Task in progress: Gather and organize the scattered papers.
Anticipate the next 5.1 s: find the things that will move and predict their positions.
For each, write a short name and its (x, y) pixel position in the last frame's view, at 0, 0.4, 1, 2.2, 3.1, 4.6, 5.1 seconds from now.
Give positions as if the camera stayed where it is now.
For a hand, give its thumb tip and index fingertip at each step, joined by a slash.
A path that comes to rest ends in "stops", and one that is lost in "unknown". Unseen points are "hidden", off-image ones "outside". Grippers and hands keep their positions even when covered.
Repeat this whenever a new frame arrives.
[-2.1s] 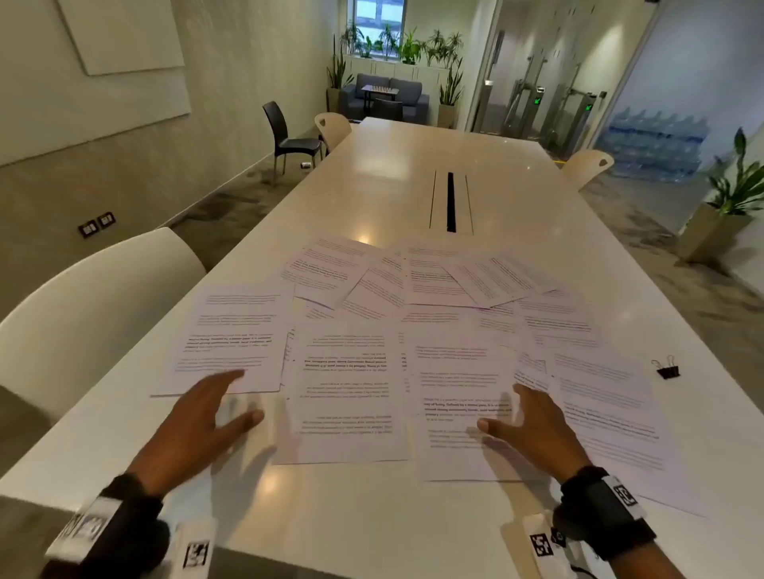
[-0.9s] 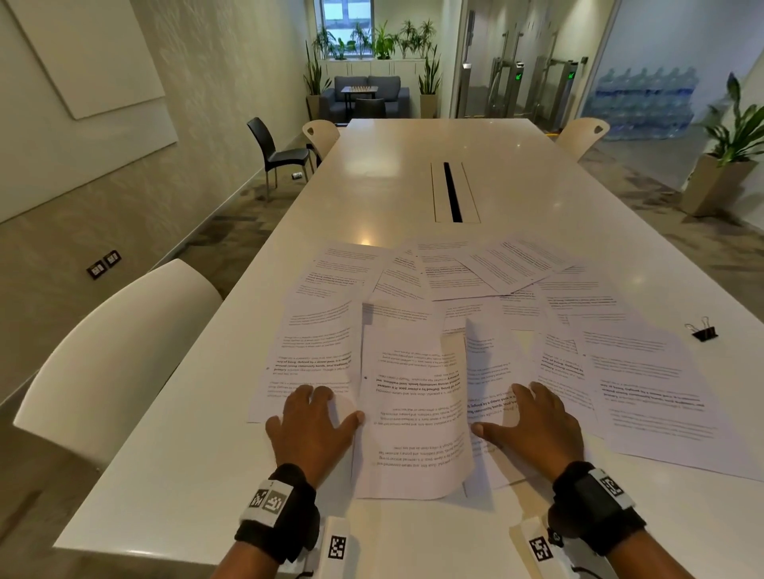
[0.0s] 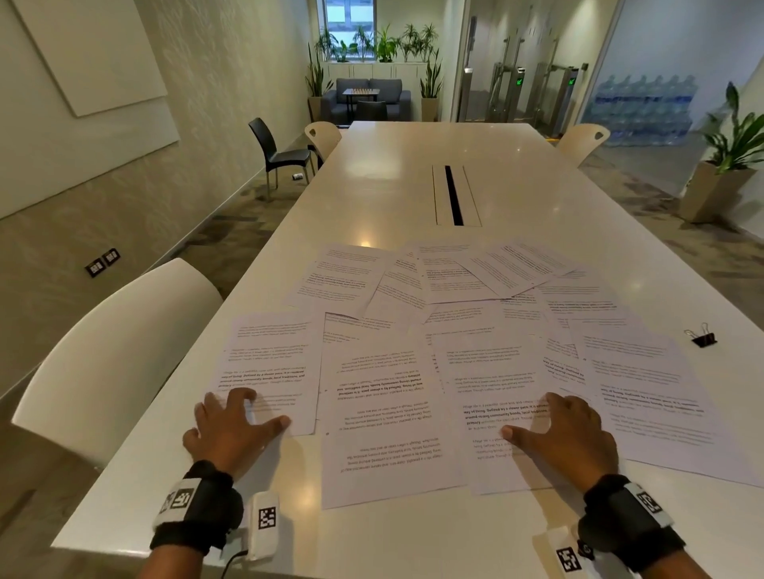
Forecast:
stack of printed papers: (270, 370) (297, 380) (372, 392) (417, 377) (435, 400) (420, 381) (411, 382)
printed sheet: (384, 418) (384, 418) (384, 418) (433, 465) (456, 493) (430, 456) (422, 488)
printed sheet: (499, 406) (480, 407) (468, 399) (479, 353) hidden hidden hidden
left hand: (289, 418)/(255, 401) (310, 419)/(273, 398) (337, 405)/(304, 400) (406, 411)/(384, 393) (388, 404)/(364, 384) (387, 382)/(388, 369) (382, 376)/(383, 356)
right hand: (502, 427)/(546, 399) (480, 430)/(526, 401) (463, 412)/(505, 400) (420, 389)/(450, 383) (481, 403)/(483, 394) (445, 389)/(462, 374) (466, 375)/(475, 381)

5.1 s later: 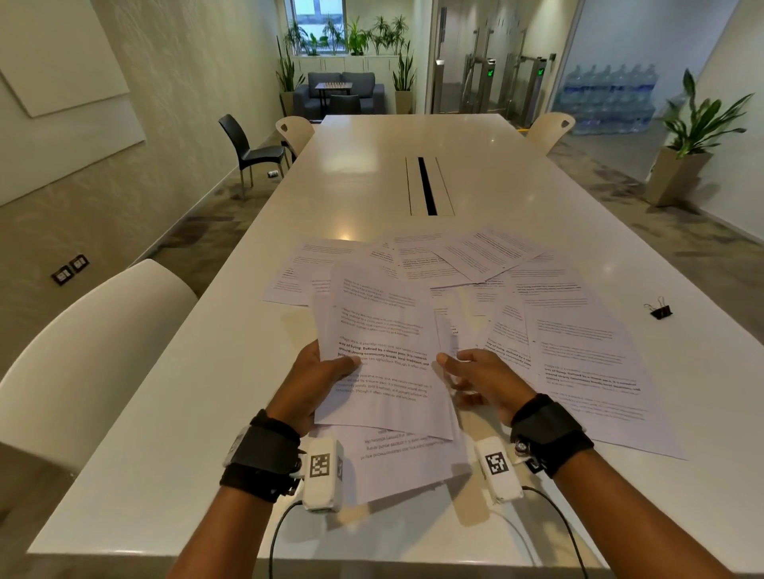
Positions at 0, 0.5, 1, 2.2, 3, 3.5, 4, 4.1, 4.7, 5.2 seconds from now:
stack of printed papers: (384, 364) (395, 350) (392, 298) (402, 329) (403, 328) (371, 328) (361, 335) (361, 338) (365, 352) (374, 341)
printed sheet: (400, 466) (395, 464) (359, 199) hidden hidden hidden hidden hidden hidden hidden
pair of printed sheets: (578, 372) (578, 372) (578, 372) (578, 372) (578, 372) (583, 371) (560, 359) (554, 358) (458, 306) (374, 317)
left hand: (357, 361)/(358, 342) (360, 345)/(360, 321) (346, 309)/(332, 278) (370, 332)/(355, 307) (374, 356)/(368, 336) (351, 355)/(346, 337) (343, 357)/(339, 337) (340, 357)/(337, 337) (334, 347)/(343, 328) (332, 339)/(349, 329)
right hand: (438, 356)/(448, 361) (436, 339)/(430, 320) (440, 316)/(439, 289) (440, 327)/(448, 301) (438, 357)/(440, 330) (468, 366)/(535, 345) (486, 380)/(525, 363) (510, 387)/(529, 359) (494, 364)/(474, 336) (352, 389)/(368, 336)

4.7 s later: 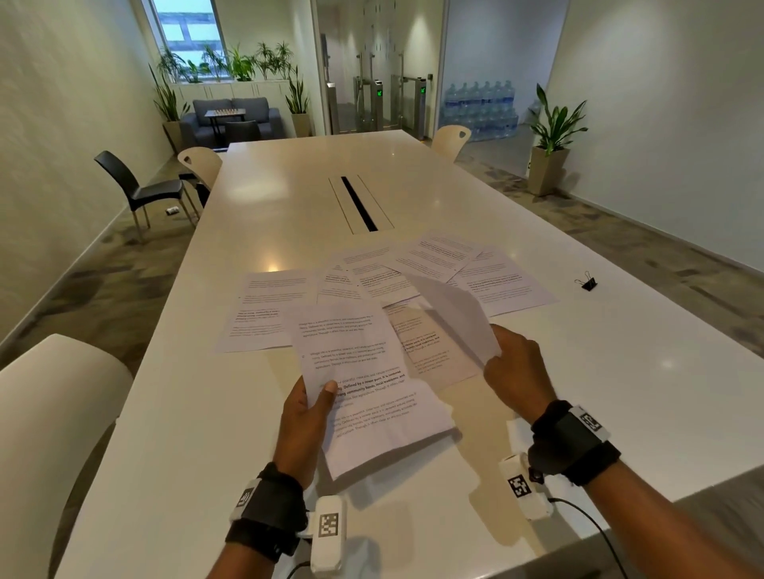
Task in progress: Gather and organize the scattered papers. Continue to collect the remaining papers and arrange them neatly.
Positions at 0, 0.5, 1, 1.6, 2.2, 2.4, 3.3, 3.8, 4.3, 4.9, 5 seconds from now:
stack of printed papers: (364, 382) (376, 369) (405, 352) (461, 323) (486, 280) (491, 256) (491, 282) (466, 284) (415, 293) (386, 313) (384, 312)
pair of printed sheets: (456, 315) (396, 345) (424, 339) hidden hidden hidden hidden hidden hidden hidden hidden
few printed sheets: (495, 284) (495, 284) (495, 284) (495, 284) (495, 284) (495, 284) (495, 284) (495, 284) (480, 290) (453, 295) (451, 295)
left hand: (331, 385)/(334, 362) (328, 377)/(341, 362) (353, 377)/(362, 363) (424, 322)/(425, 323) (463, 313)/(442, 280) (460, 291)/(446, 268) (479, 305)/(465, 287) (453, 302)/(443, 289) (418, 311)/(397, 301) (389, 331)/(369, 323) (388, 331)/(368, 324)
right hand: (493, 362)/(468, 341) (373, 425)/(371, 365) (473, 324)/(454, 331) (503, 310)/(489, 304) (517, 280)/(511, 260) (523, 276)/(519, 253) (512, 300)/(511, 276) (506, 274)/(502, 268) (486, 277)/(518, 270) (448, 273)/(492, 259) (451, 276)/(492, 258)

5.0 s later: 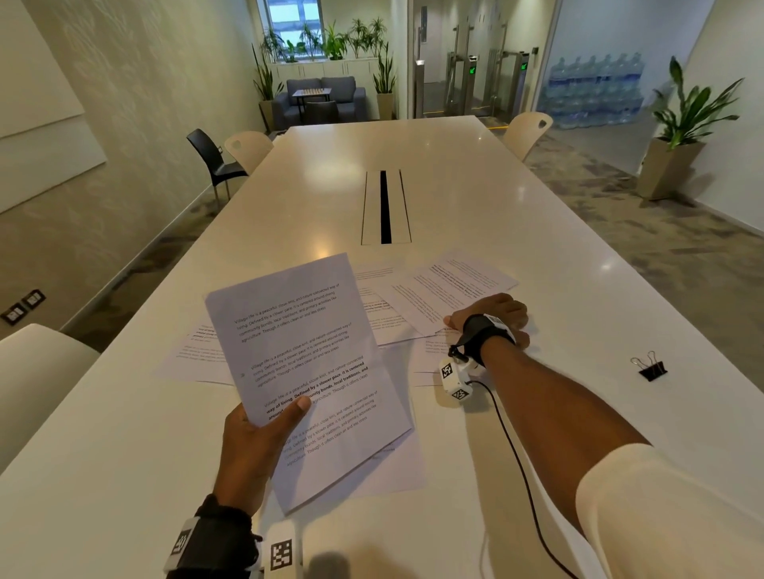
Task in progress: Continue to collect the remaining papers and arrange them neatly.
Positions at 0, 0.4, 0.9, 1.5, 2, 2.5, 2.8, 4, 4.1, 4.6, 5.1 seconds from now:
stack of printed papers: (313, 377) (321, 383) (325, 386) (317, 390) (322, 388) (321, 385) (311, 386) (328, 380) (334, 379) (421, 399) (434, 376)
few printed sheets: (460, 338) (465, 327) (467, 334) (451, 337) (470, 331) (467, 340) (440, 340) (497, 309) (503, 302) (439, 320) (426, 350)
printed sheet: (446, 290) (446, 300) (442, 303) (435, 299) (447, 287) (335, 327) stops
left hand: (303, 409)/(292, 389) (314, 410)/(299, 391) (314, 419)/(304, 392) (305, 417)/(292, 397) (307, 421)/(296, 394) (314, 408)/(294, 387) (305, 409)/(285, 389) (311, 400)/(299, 372) (315, 399)/(305, 370) (362, 381)/(376, 356) (400, 394)/(397, 365)
right hand: (448, 322)/(512, 305) (469, 320)/(510, 312) (492, 324)/(502, 321) (471, 306)/(494, 308) (497, 324)/(506, 320) (494, 312)/(506, 321) (458, 279)/(481, 297) (514, 265)/(515, 247) (524, 257)/(522, 237) (487, 290)/(476, 263) (475, 335)/(458, 312)

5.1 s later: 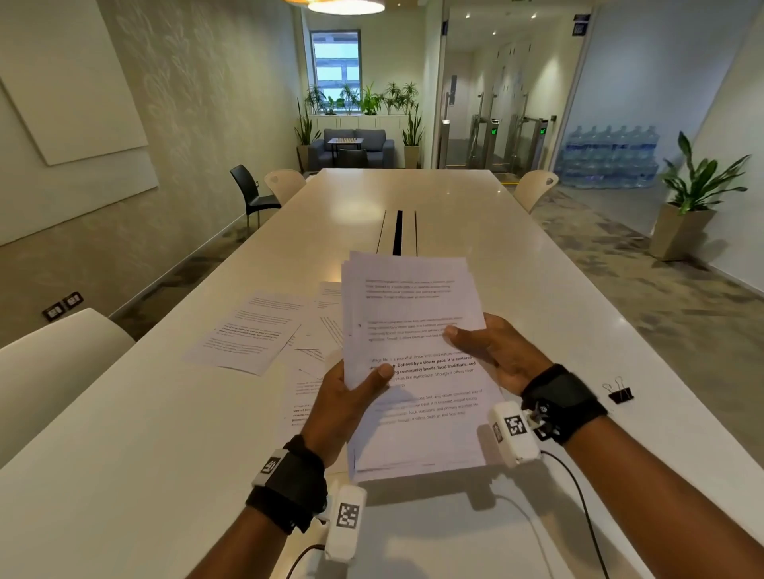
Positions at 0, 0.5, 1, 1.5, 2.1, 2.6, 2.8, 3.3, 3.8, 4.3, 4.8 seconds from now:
stack of printed papers: (415, 364) (444, 354) (446, 361) (477, 353) (453, 347) (455, 344) (456, 346) (451, 350) (450, 354) (459, 351) (460, 357)
printed sheet: (328, 328) (328, 328) (328, 328) (328, 328) (328, 328) (328, 328) (328, 328) (348, 311) (353, 312) (359, 315) (365, 315)
printed sheet: (248, 331) (248, 331) (248, 331) (248, 331) (248, 331) (248, 331) (251, 296) (265, 307) (275, 320) (299, 328) (306, 328)
printed sheet: (303, 400) (303, 400) (303, 400) (340, 411) (309, 410) (309, 392) (314, 395) (314, 395) (325, 401) (338, 424) (335, 428)
left hand: (385, 370)/(386, 351) (415, 359)/(407, 340) (414, 366)/(408, 349) (334, 410)/(279, 385) (285, 391)/(264, 380) (297, 354)/(255, 341) (305, 346)/(259, 339) (302, 350)/(280, 347) (323, 360)/(305, 360) (316, 354)/(265, 344) (315, 357)/(292, 351)
right hand: (452, 334)/(441, 317) (474, 349)/(480, 322) (470, 375)/(472, 347) (495, 361)/(502, 337) (476, 355)/(478, 330) (476, 352)/(478, 330) (476, 354)/(479, 331) (473, 358)/(477, 331) (472, 360)/(478, 334) (481, 357)/(487, 330) (483, 363)/(489, 335)

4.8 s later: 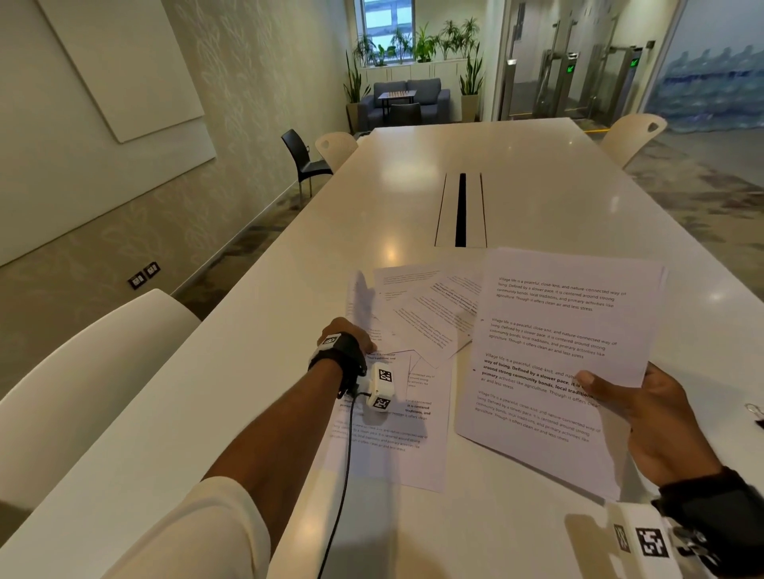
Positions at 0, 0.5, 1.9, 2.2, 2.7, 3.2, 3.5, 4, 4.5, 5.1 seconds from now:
stack of printed papers: (555, 368) (568, 367) (540, 335) (572, 307) (564, 354) (511, 384) (508, 356) (502, 261) (513, 315) (520, 278)
printed sheet: (436, 313) (436, 319) (492, 173) (531, 228) hidden hidden hidden hidden hidden hidden
printed sheet: (370, 334) (374, 334) (372, 260) (429, 311) (465, 335) (490, 341) (494, 306) (486, 267) (512, 337) (526, 301)
printed sheet: (396, 424) (398, 424) (392, 430) (453, 459) (454, 457) (487, 493) (499, 483) (467, 32) (523, 154) (527, 92)
left hand: (375, 349)/(350, 340) (365, 348)/(359, 348) (351, 270)/(357, 253) (409, 310)/(415, 300) (462, 351)/(476, 356) (465, 369)/(458, 337) (451, 341)/(445, 307) (455, 290)/(433, 246) (475, 316)/(462, 283) (473, 319)/(473, 290)
right hand: (588, 380)/(597, 343) (603, 379)/(613, 340) (533, 336)/(534, 301) (541, 326)/(527, 298) (544, 336)/(527, 312) (584, 316)/(542, 313) (559, 351)/(558, 308) (570, 315)/(575, 278) (557, 349)/(569, 313) (581, 316)/(591, 267)

